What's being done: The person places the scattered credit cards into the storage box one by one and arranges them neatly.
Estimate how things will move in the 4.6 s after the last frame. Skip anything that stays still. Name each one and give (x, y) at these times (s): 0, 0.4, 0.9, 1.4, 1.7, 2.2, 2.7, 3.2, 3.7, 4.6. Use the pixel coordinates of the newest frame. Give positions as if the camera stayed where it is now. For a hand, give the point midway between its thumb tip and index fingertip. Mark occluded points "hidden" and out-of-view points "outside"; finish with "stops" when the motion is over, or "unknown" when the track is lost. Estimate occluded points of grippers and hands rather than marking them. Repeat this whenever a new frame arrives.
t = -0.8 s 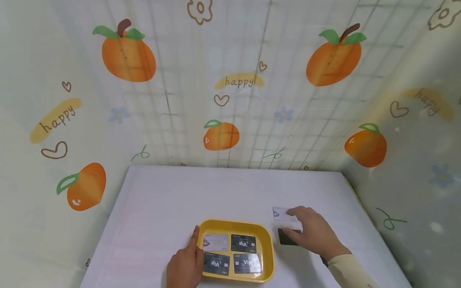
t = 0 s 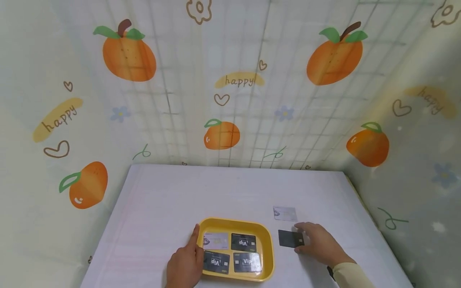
plain black credit card: (291, 238) (291, 239) (292, 239) (293, 237) (287, 225) (254, 224) (221, 238) (213, 243) stops
right hand: (306, 235) (306, 236) (307, 238) (309, 237) (303, 227) (271, 225) (239, 233) (230, 238) (230, 239) (291, 222)

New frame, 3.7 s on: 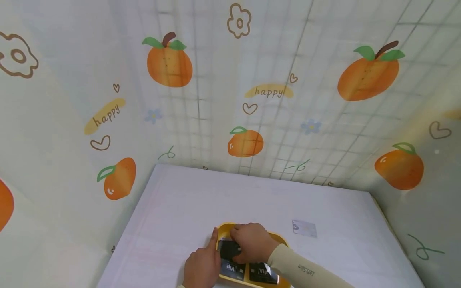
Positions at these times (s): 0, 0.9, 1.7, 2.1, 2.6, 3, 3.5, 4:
pale lilac credit card: (304, 228) (304, 228) (304, 228) (304, 228) (303, 226) (302, 227) (310, 231) (329, 241)
right hand: (248, 246) (312, 237) (338, 250) (329, 228) (320, 224) (320, 226) (328, 230) (349, 241)

